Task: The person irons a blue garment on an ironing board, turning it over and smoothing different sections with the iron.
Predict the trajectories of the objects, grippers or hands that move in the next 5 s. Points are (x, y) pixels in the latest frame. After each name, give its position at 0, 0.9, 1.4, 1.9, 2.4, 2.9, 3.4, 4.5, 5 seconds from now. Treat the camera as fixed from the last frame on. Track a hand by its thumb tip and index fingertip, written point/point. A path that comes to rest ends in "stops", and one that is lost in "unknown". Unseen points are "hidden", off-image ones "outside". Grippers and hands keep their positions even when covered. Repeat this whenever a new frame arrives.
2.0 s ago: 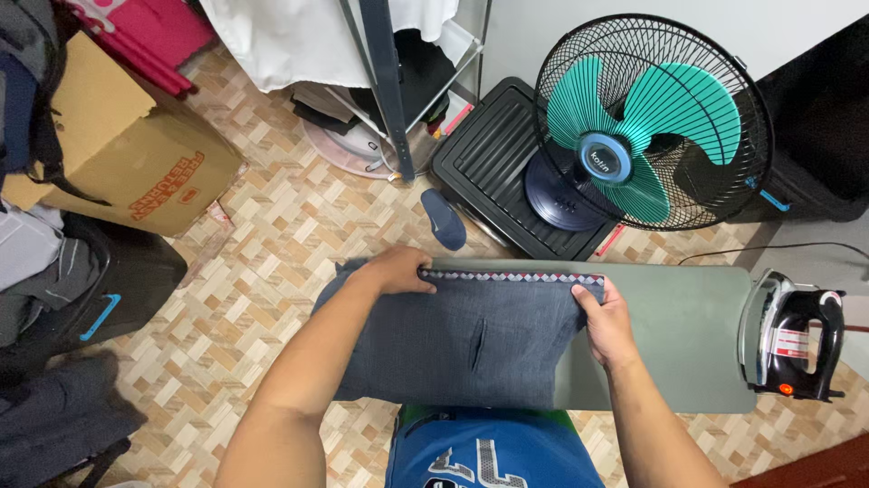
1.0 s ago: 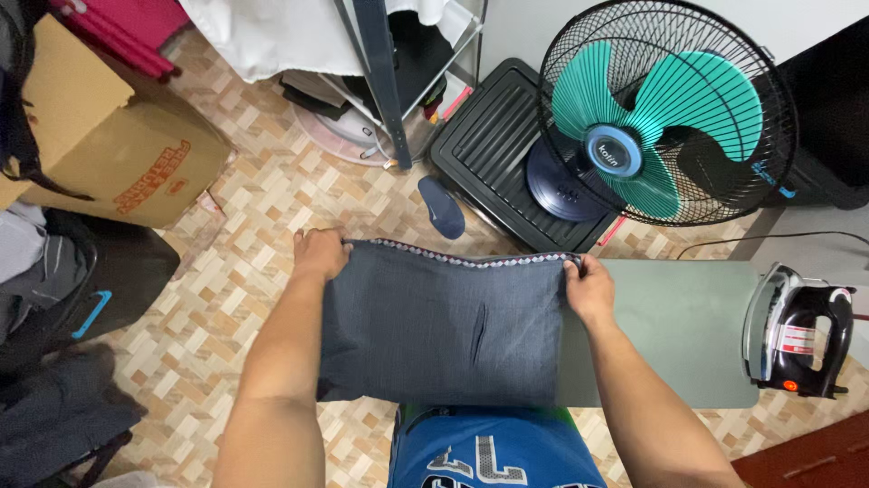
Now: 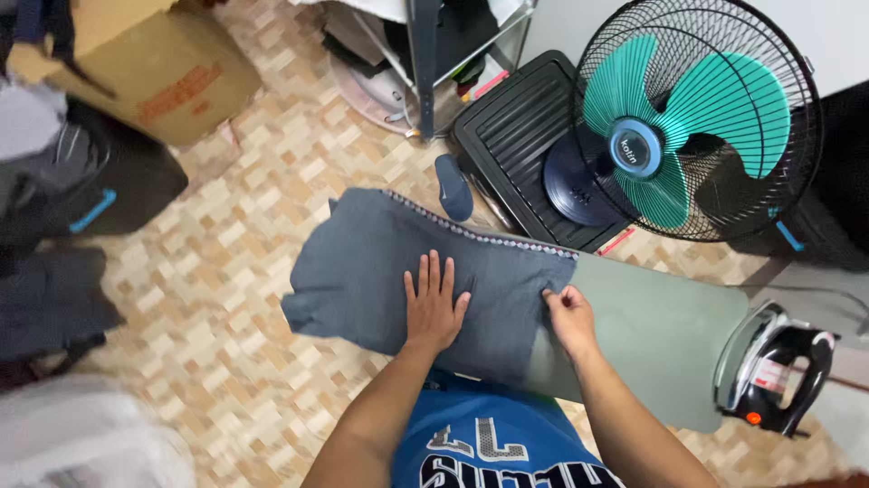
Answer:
blue garment with patterned trim: (428, 285) (411, 290) (410, 285) (404, 294) (403, 286) (414, 286) (411, 276) stops
black and silver clothes iron: (777, 373) (777, 373) (777, 373) (777, 373) (777, 373) (777, 373) (777, 373) (800, 375) (861, 280)
left hand: (467, 296)/(450, 260) (522, 342)/(493, 310) (526, 350)/(497, 318) (525, 358)/(503, 323) (520, 346)/(505, 317) (480, 327)/(462, 295) (498, 319)/(474, 285) (488, 316)/(464, 281) (493, 330)/(468, 295)
right hand: (547, 291)/(556, 304) (558, 291)/(558, 292) (504, 284)/(479, 283) (507, 272)/(477, 269) (532, 248)/(512, 254) (547, 247)/(548, 249) (582, 284)/(587, 281) (831, 378)/(830, 376) outside

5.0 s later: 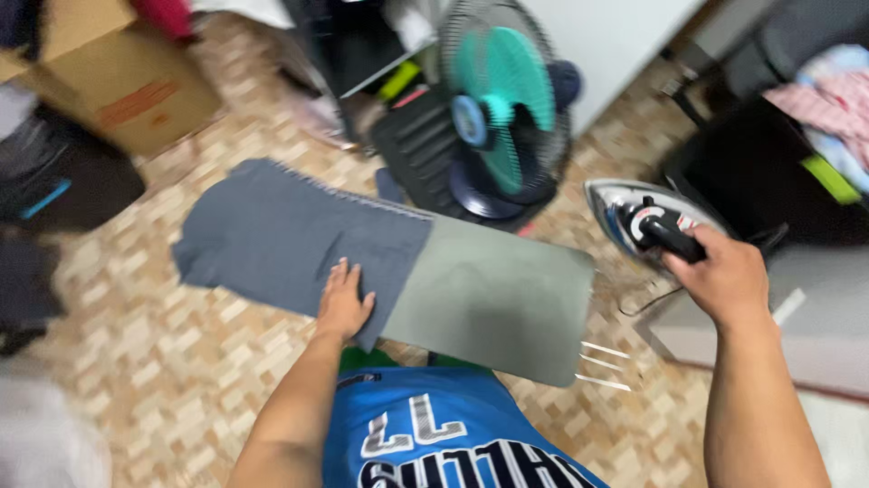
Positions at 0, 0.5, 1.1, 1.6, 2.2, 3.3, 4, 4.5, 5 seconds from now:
black and silver clothes iron: (654, 230) (393, 275) (283, 270) (256, 264) (247, 223) (236, 242) (369, 276) (340, 282) (396, 276)
left hand: (371, 296)/(351, 264) (297, 302)/(276, 274) (265, 301)/(229, 268) (269, 305)/(227, 270) (259, 306)/(221, 269) (269, 309)/(227, 267) (320, 313)/(294, 275) (332, 322)/(303, 278) (334, 322)/(304, 276)
right hand: (665, 255)/(686, 237) (397, 277)/(411, 267) (275, 267)/(299, 260) (246, 265)/(273, 258) (236, 213)/(270, 214) (223, 231)/(252, 233) (370, 273)/(391, 277) (337, 273)/(363, 276) (395, 262)/(417, 271)

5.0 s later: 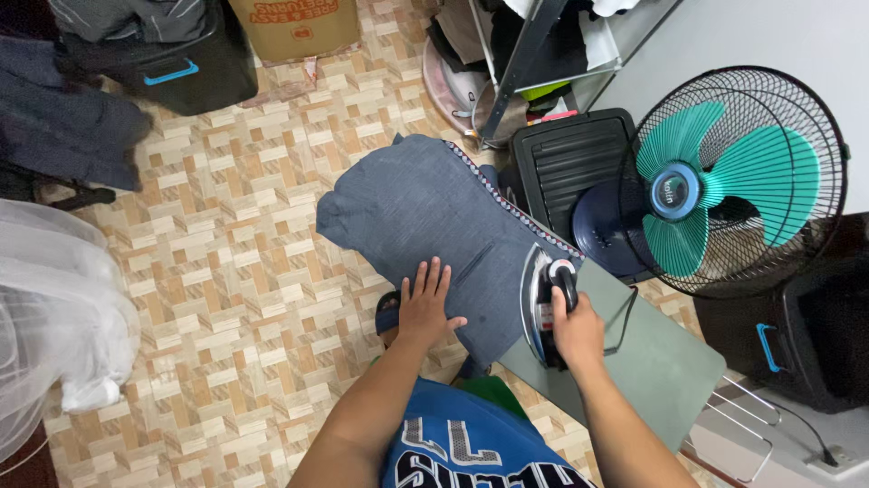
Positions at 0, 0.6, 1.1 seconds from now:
black and silver clothes iron: (551, 305) (585, 302) (548, 263)
left hand: (464, 321)/(447, 265) (497, 230)/(507, 205) (518, 209)/(513, 200)
right hand: (556, 291)/(567, 304) (589, 303)/(600, 316) (541, 275)/(558, 277)

